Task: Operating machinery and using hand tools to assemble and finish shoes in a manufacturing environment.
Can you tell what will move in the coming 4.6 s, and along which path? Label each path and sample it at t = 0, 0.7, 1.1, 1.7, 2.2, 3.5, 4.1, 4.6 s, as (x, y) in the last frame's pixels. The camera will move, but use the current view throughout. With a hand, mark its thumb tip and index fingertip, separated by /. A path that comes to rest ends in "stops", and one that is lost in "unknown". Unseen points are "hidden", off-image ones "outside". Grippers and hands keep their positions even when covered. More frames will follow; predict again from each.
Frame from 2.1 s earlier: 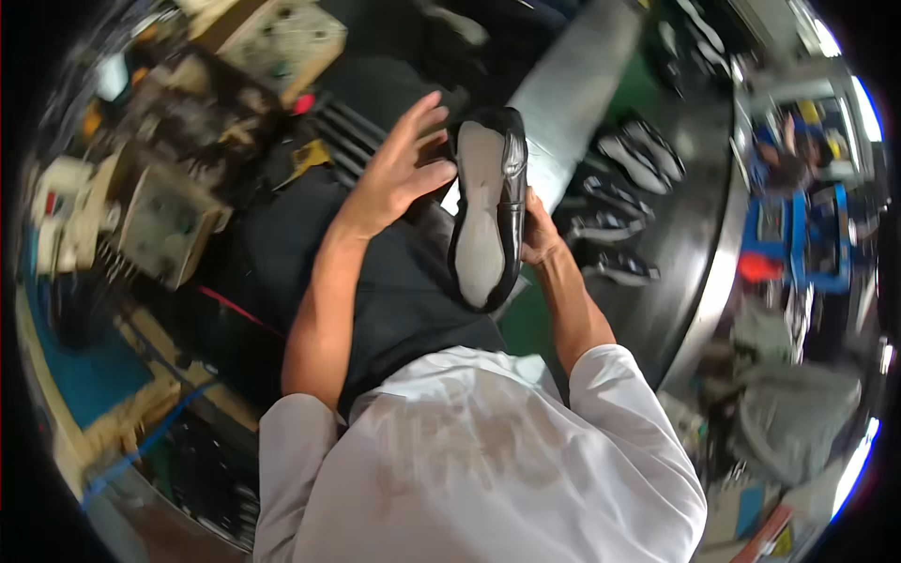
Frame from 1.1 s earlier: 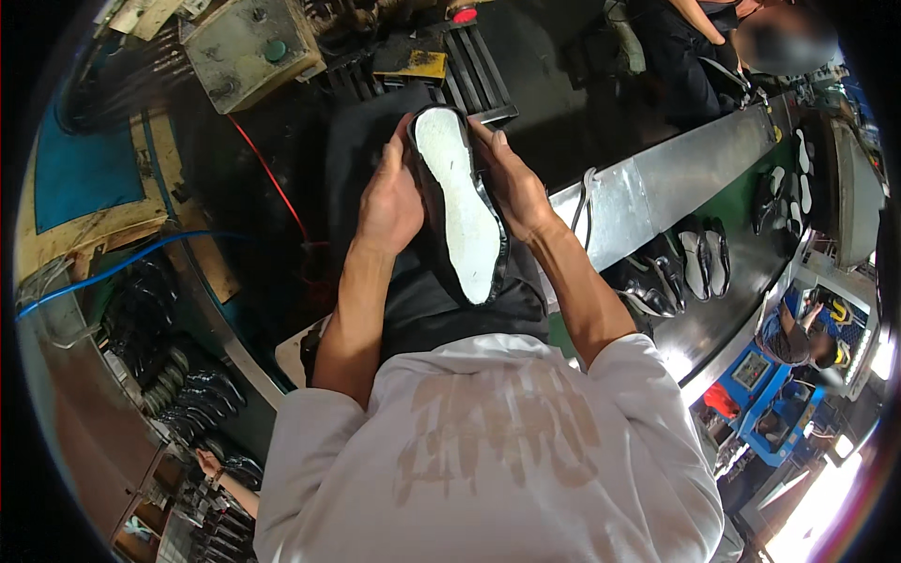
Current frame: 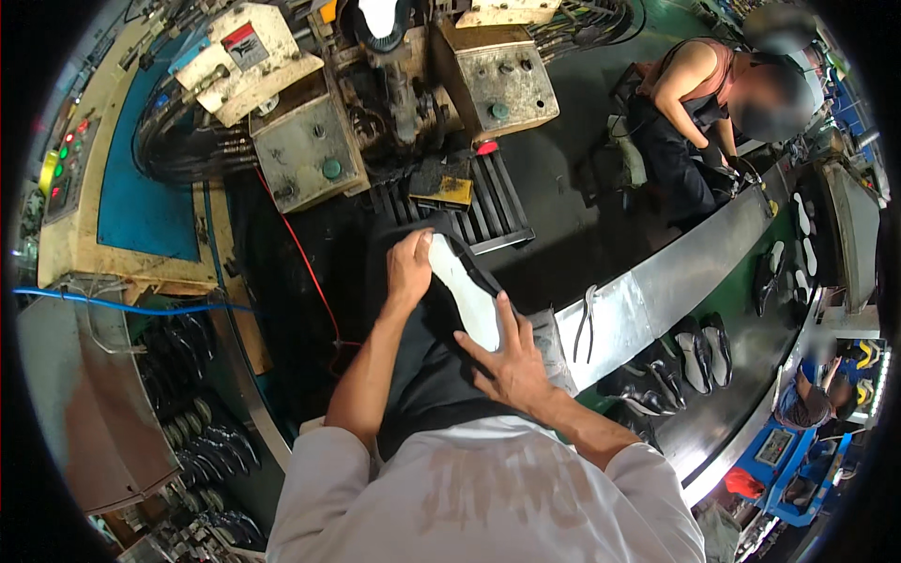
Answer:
black leather shoe with white insole: (463, 293) (529, 213) (414, 16) (385, 34) (361, 40) hidden (446, 12) (446, 12)
black leather shoe with white insole: (377, 20) (393, 65) (330, 105) (316, 181) (343, 169) (479, 303) (566, 325) (562, 327)
metal lasting pliers: (586, 318) (586, 318) (586, 318) (586, 318) (586, 318) (586, 318) (609, 325) (634, 320)
left hand: (429, 235)/(430, 234) (358, 61)/(362, 68) (285, 121)/(330, 107) (302, 215)/(294, 178) (357, 218)/(308, 177) (466, 331)/(444, 272) (560, 323)/(556, 286) (560, 329)/(555, 296)
right hand: (479, 374)/(458, 338) (529, 307)/(523, 263) (425, 99)/(410, 49) (390, 115)/(381, 65) (361, 66)/(360, 21) (495, 257)/(497, 234) (599, 336)/(593, 344) (616, 343)/(605, 355)

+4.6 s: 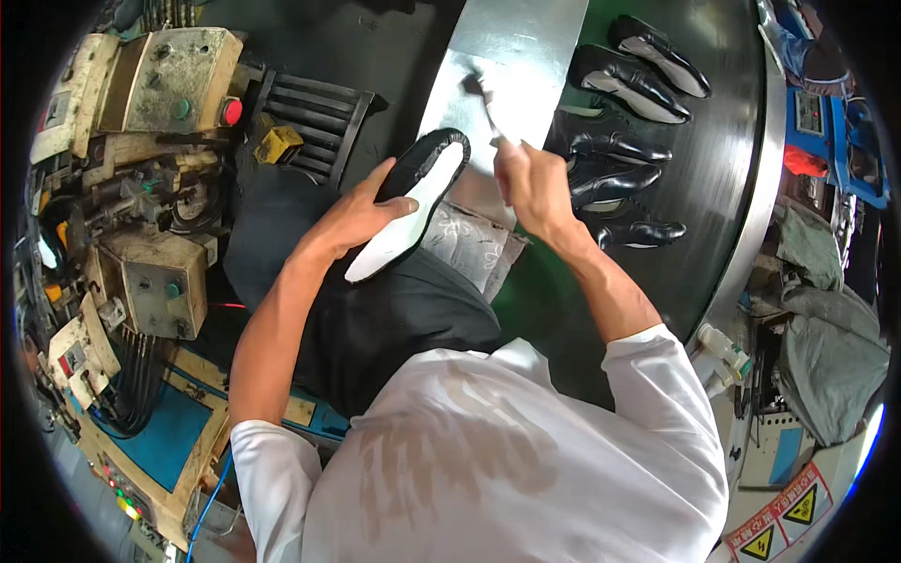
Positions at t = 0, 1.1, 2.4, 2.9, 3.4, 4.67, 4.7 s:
black leather shoe with white insole: (410, 205) (404, 207) (306, 271) (301, 271) (303, 265) (296, 279) (294, 281)
metal lasting pliers: (490, 115) (461, 135) (335, 302) (323, 319) (341, 296) (309, 325) (300, 307)
left hand: (417, 203)/(396, 163) (405, 198)/(389, 168) (317, 321)/(304, 314) (333, 321)/(297, 306) (331, 319)/(303, 295) (349, 338)/(297, 295) (351, 339)/(298, 295)
right hand: (498, 157)/(505, 174) (481, 158)/(478, 183) (362, 302)/(389, 291) (354, 313)/(363, 293) (373, 283)/(382, 261) (344, 299)/(324, 283) (343, 295)/(322, 277)

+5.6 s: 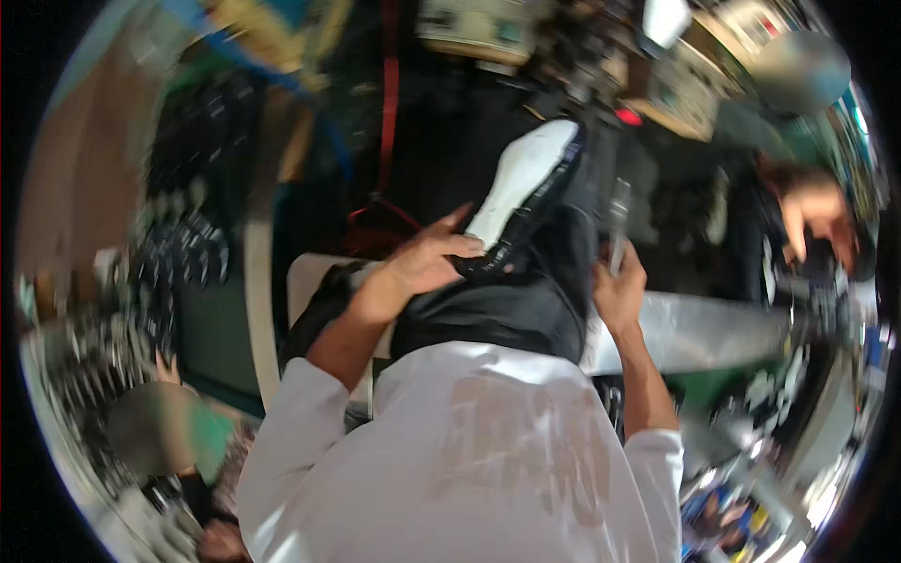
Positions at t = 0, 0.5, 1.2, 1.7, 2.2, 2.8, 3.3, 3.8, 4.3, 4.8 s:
black leather shoe with white insole: (664, 21) (664, 21) (664, 21) (664, 71) (544, 225) (550, 227) (550, 229) (551, 224) (549, 231) (545, 230)
black leather shoe with white insole: (521, 194) (222, 305) hidden hidden hidden hidden hidden hidden hidden hidden
metal lasting pliers: (618, 228) (657, 226) (597, 228) (649, 264) (621, 227) (594, 188) (592, 193) (588, 198) (597, 172) (618, 151)
left hand: (476, 246)/(497, 207) (251, 328)/(216, 320) outside (658, 91)/(641, 24) (563, 201)/(545, 159) (572, 198)/(565, 146) (570, 198)/(565, 146) (572, 192)/(563, 146) (574, 180)/(560, 150) (567, 198)/(548, 149)
right hand: (598, 265)/(604, 256) (639, 234)/(640, 246) (580, 245)/(586, 240) (637, 269)/(626, 263) (622, 244)/(615, 274) (599, 206)/(603, 235) (594, 211)/(600, 238) (593, 217)/(602, 232) (606, 191)/(612, 202) (614, 175)/(622, 176)

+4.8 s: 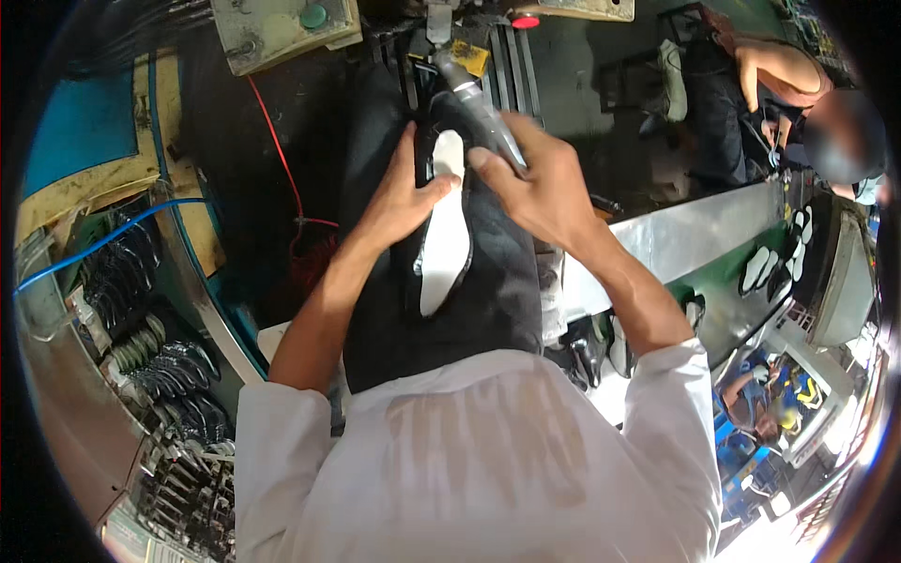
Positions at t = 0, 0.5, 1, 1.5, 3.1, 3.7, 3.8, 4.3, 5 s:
black leather shoe with white insole: (445, 222) (454, 217) (449, 215) (377, 203) (568, 271) (573, 270) (570, 271) (596, 260) (298, 268)
metal lasting pliers: (483, 113) (468, 132) (466, 106) (573, 156) (614, 282) (608, 271) (608, 273) (586, 273) hidden
left hand: (454, 178)/(414, 125) (447, 244)/(402, 203) (456, 248)/(411, 193) (395, 296)/(338, 245) (573, 282)/(590, 251) (577, 279)/(591, 245) (575, 278)/(587, 244) (563, 284)/(600, 238) (314, 317)/(261, 273)
right hand: (484, 152)/(501, 142) (510, 151)/(512, 130) (497, 151)/(503, 134) (548, 197)/(553, 189) (631, 310)/(604, 317) (618, 298)/(600, 302) (621, 297)/(599, 301) (582, 290)/(578, 303) (399, 182)/(396, 142)

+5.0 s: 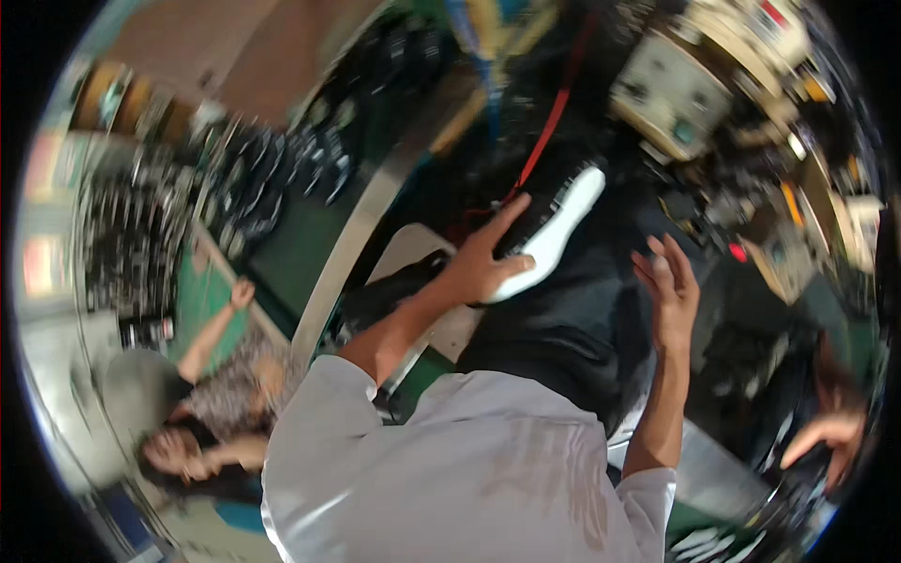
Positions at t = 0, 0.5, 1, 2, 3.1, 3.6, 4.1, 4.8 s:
black leather shoe with white insole: (546, 232) (266, 246) hidden hidden hidden hidden hidden hidden
black leather shoe with white insole: hidden hidden hidden (522, 492) (655, 429) (658, 343) (650, 350) (659, 329)
left hand: (526, 269)/(522, 204) (298, 272)/(290, 247) (498, 182)/(506, 174) (658, 312)/(664, 319) (715, 411)/(723, 409) (701, 284)/(711, 271) (692, 305)/(703, 289) (696, 270)/(687, 265)
right hand: (663, 259)/(664, 239) (705, 280)/(698, 272) (484, 533)/(472, 533) (535, 492)/(523, 478) (634, 426)/(643, 432) (697, 304)/(712, 298) (693, 318)/(704, 311) (600, 374)/(631, 341)

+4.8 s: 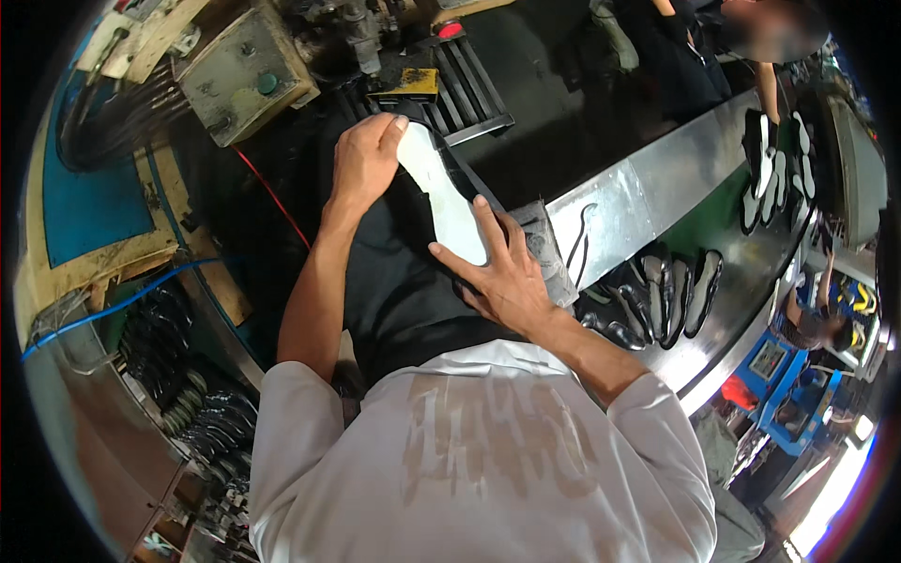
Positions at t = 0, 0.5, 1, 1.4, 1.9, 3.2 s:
black leather shoe with white insole: (445, 200) (442, 226) (430, 205) (441, 200) outside outside
left hand: (402, 124)/(397, 130) (391, 145)/(401, 130) (394, 137)/(404, 128) (391, 146)/(401, 132) (352, 95)/(330, 90) (364, 138)/(357, 120)
right hand: (466, 283)/(434, 247) (465, 212)/(465, 171) (451, 260)/(443, 196) (494, 279)/(452, 257) (397, 75)/(316, 26) (360, 51)/(362, 31)

